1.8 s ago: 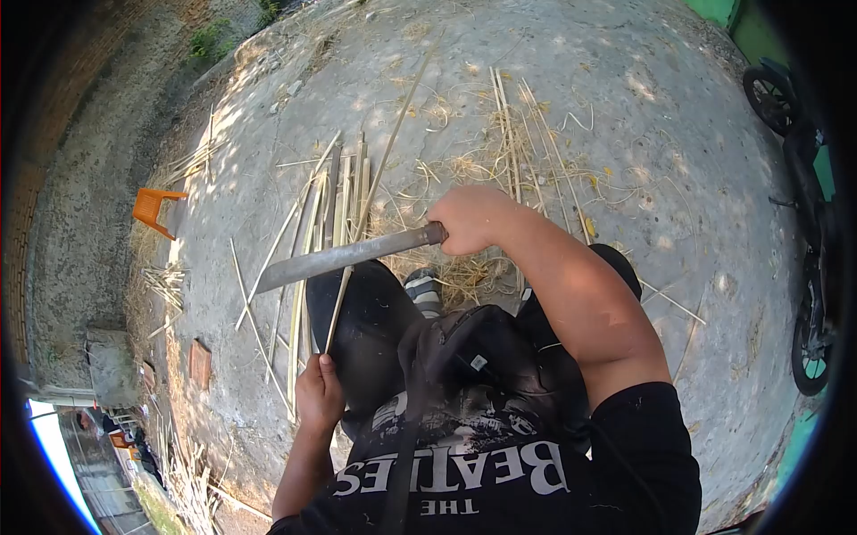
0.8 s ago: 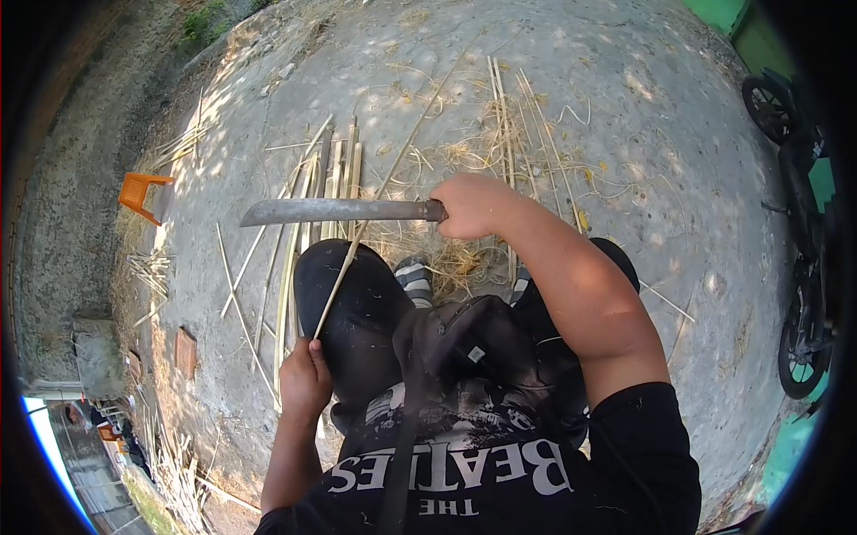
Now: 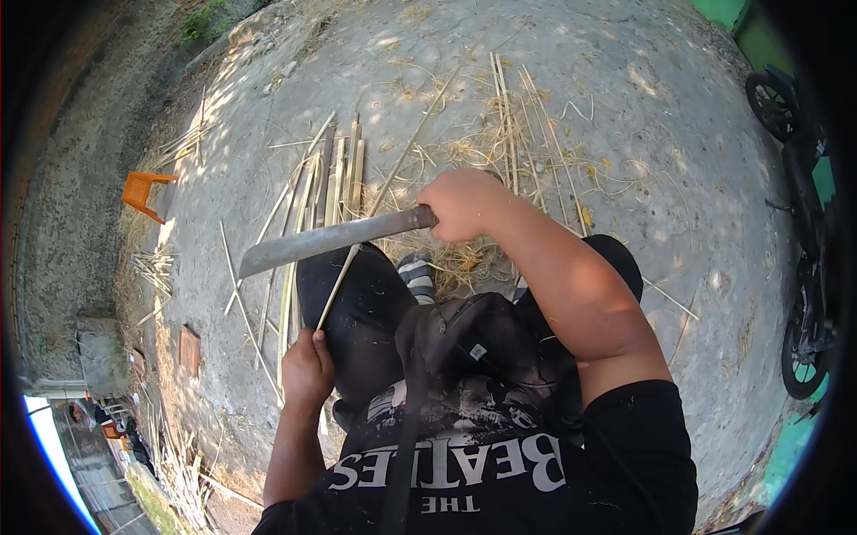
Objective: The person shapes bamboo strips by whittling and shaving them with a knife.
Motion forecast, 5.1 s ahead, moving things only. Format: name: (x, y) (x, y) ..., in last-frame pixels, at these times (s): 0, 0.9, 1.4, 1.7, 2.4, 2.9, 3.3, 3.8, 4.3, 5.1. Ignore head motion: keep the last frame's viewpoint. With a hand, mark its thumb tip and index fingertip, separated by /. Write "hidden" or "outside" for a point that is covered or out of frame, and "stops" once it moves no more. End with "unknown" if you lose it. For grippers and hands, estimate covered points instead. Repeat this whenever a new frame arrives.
machete with brown handle: (348, 234) (359, 213) (404, 129) (362, 231) (368, 192) (361, 190) (373, 187) (373, 208) (384, 182) (375, 191)
long thin bamboo strip: (383, 191) (388, 183) (385, 182) (385, 182) (379, 169) stops
right hand: (443, 227)/(442, 216) (453, 220)/(452, 211) (485, 175)/(489, 168) (455, 217)/(449, 206) (466, 206)/(463, 200) (461, 209)/(455, 203) (465, 203)/(468, 189) (466, 213)/(465, 203) (482, 203)/(481, 191) (477, 198)/(478, 187)

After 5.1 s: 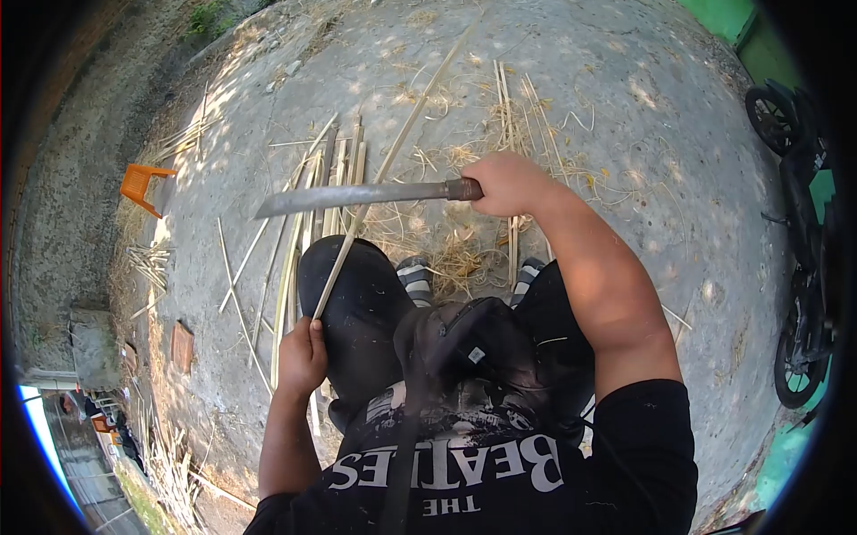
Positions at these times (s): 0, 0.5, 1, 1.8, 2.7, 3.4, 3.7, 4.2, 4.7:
machete with brown handle: (380, 193) (380, 211) (393, 184) (384, 190) (384, 172) (415, 131) (378, 204) (413, 145) (424, 148)
long thin bamboo strip: (384, 167) (392, 170) (403, 170) (385, 167) (393, 159) (394, 166) (395, 169) (398, 172) (385, 202)
right hand: (481, 203)/(482, 193) (482, 204)/(482, 194) (492, 200)/(494, 191) (482, 198)/(481, 192) (481, 195)/(481, 187) (499, 173)/(501, 167) (474, 217)/(474, 206) (498, 183)/(500, 176) (510, 176)/(506, 170)

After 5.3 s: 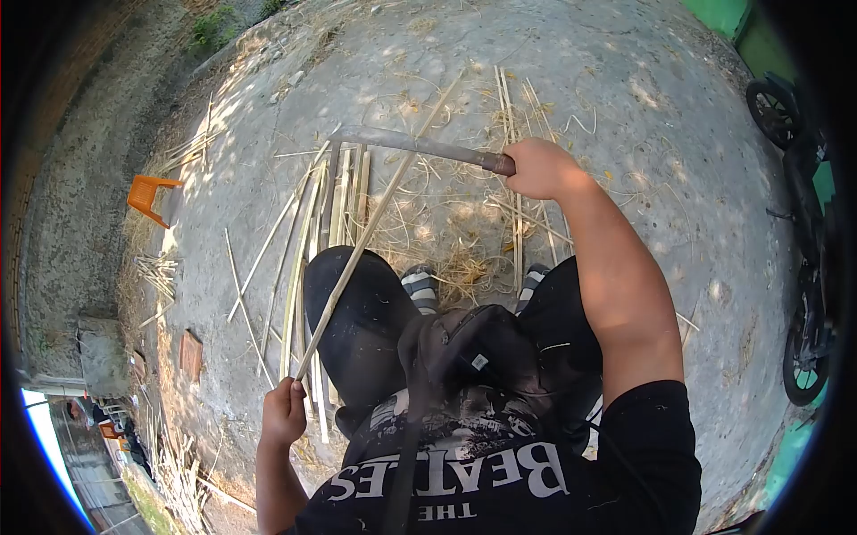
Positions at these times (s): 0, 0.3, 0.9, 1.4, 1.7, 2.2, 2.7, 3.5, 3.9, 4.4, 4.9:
machete with brown handle: (428, 147) (391, 234) (394, 222) (428, 131) (402, 215) (408, 189) (445, 111) (427, 149) (482, 90) (459, 93) (527, 76)
long thin bamboo strip: (376, 215) (375, 205) (367, 202) (370, 205) (371, 204) (366, 208) (361, 202) (368, 206) (362, 222) (346, 216) (378, 218)
left hand: (297, 382)/(300, 398) (300, 380)/(304, 398) (301, 384)/(304, 403) (296, 386)/(297, 404) (292, 391)/(291, 408) (295, 384)/(296, 401) (286, 385)/(288, 403) (286, 387)/(288, 404) (278, 388)/(279, 408) (273, 395)/(276, 415) (274, 397)/(275, 419)
right hand: (517, 180)/(518, 173) (489, 216)/(486, 209) (496, 212)/(490, 206) (517, 175)/(520, 169) (504, 200)/(500, 193) (510, 193)/(507, 185) (532, 164)/(534, 158) (529, 172)/(525, 164) (554, 150)/(555, 145) (536, 155)/(542, 149) (557, 142)/(565, 140)

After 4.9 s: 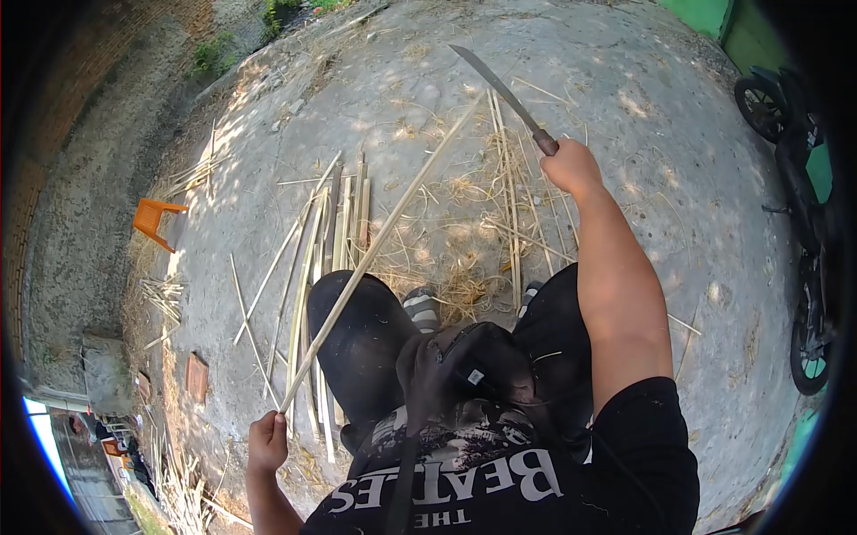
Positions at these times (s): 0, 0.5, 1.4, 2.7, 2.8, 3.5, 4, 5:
machete with brown handle: (513, 100) (425, 103) (403, 143) (471, 85) (483, 74) (417, 123) (424, 114) (350, 243)
long thin bamboo strip: (378, 242) (362, 179) (413, 183) (379, 203) (381, 205) (398, 189) (404, 207) (373, 187)
left hand: (280, 413)/(281, 434) (305, 365)/(314, 388) (353, 348)/(355, 374) (309, 398)/(313, 423) (312, 395)/(317, 421) (368, 363)/(365, 369) (370, 390)/(353, 390) (372, 347)/(351, 338)
right hand: (544, 161)/(552, 159) (496, 168)/(506, 162) (495, 179)/(500, 171) (525, 156)/(533, 152) (524, 154)/(531, 152) (493, 183)/(495, 176) (488, 183)/(493, 177) (449, 231)/(450, 219)

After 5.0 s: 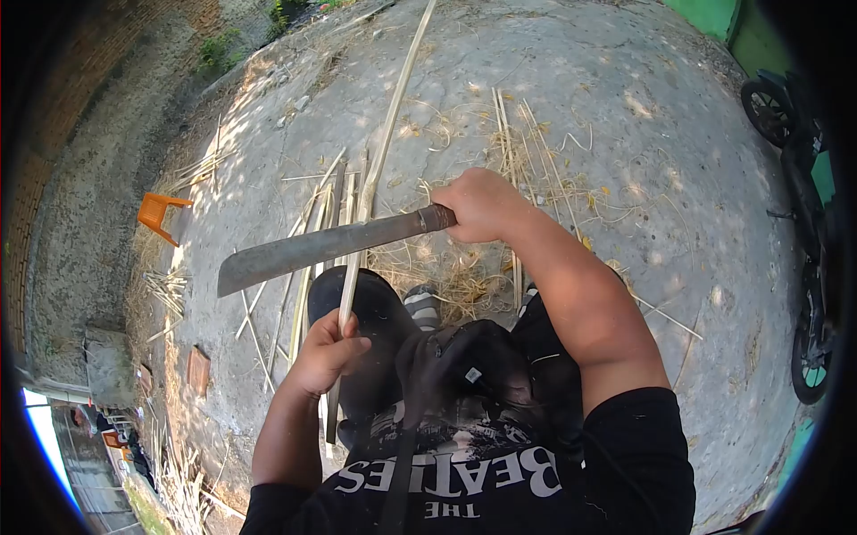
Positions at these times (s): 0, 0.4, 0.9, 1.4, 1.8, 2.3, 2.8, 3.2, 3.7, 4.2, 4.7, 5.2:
machete with brown handle: (348, 239) (340, 250) (361, 189) (359, 182) (356, 257) (350, 258) (360, 271) (374, 241) (374, 230) (377, 222) (375, 264) (373, 254)
long thin bamboo strip: (371, 185) (370, 181) (373, 171) (387, 201) (388, 183) (385, 188) (398, 222) (384, 221) (388, 242) (381, 226) (394, 235) (396, 228)
left hand: (368, 343)/(347, 334) (370, 341)/(350, 330) (369, 355)/(349, 343) (374, 376)/(352, 362) (363, 341)/(348, 348) (362, 339)/(338, 352) (362, 342)/(338, 353) (329, 375)/(331, 391) (329, 379)/(330, 393) (330, 372)/(332, 390) stops
right hand: (448, 229)/(448, 217) (439, 232)/(437, 221) (460, 208)/(461, 197) (461, 205)/(461, 195) (457, 237)/(453, 227) (448, 243)/(448, 235) (458, 250)/(453, 241) (468, 242)/(466, 233) (466, 244)/(466, 235) (456, 243)/(460, 228) (459, 250)/(456, 242) (457, 244)/(458, 235)

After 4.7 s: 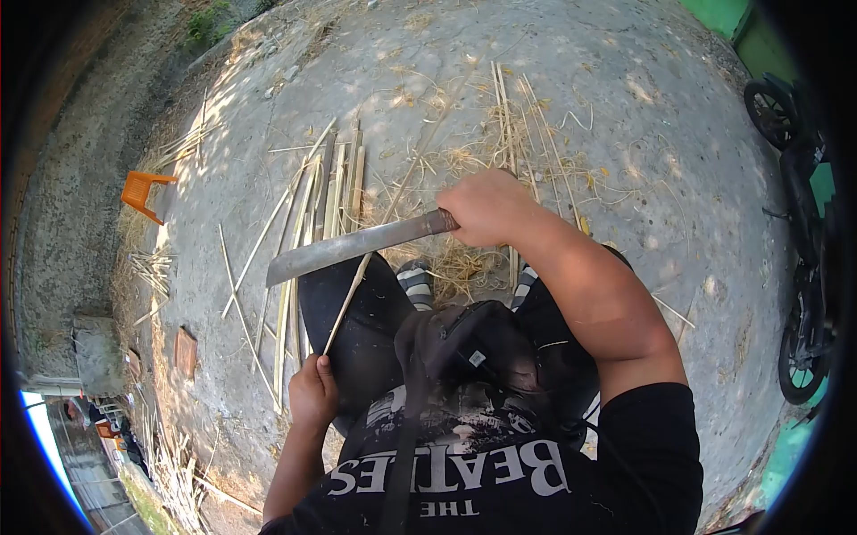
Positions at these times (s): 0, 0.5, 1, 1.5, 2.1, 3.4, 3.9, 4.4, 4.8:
machete with brown handle: (372, 239) (370, 229) (389, 169) (404, 136) (404, 148) (455, 98) (501, 77) (520, 81) (508, 76)
long thin bamboo strip: (391, 209) (394, 201) (390, 204) (371, 214) (381, 218) (394, 218) (402, 215) (422, 222) (409, 217)
left hand: (324, 356)/(323, 373) (326, 353)/(324, 371) (324, 359)/(322, 373) (308, 384)/(312, 397) (308, 402)/(312, 416) (305, 396)/(308, 410) (304, 392)/(307, 409) (312, 389)/(313, 407) (304, 394)/(307, 415)
right hand: (464, 226)/(460, 217) (462, 220)/(462, 210) (485, 188)/(482, 179) (498, 167)/(497, 161) (500, 176)/(495, 172) (534, 155)/(533, 147) (565, 144)/(568, 138) (566, 144)/(572, 142) (561, 149)/(569, 143)

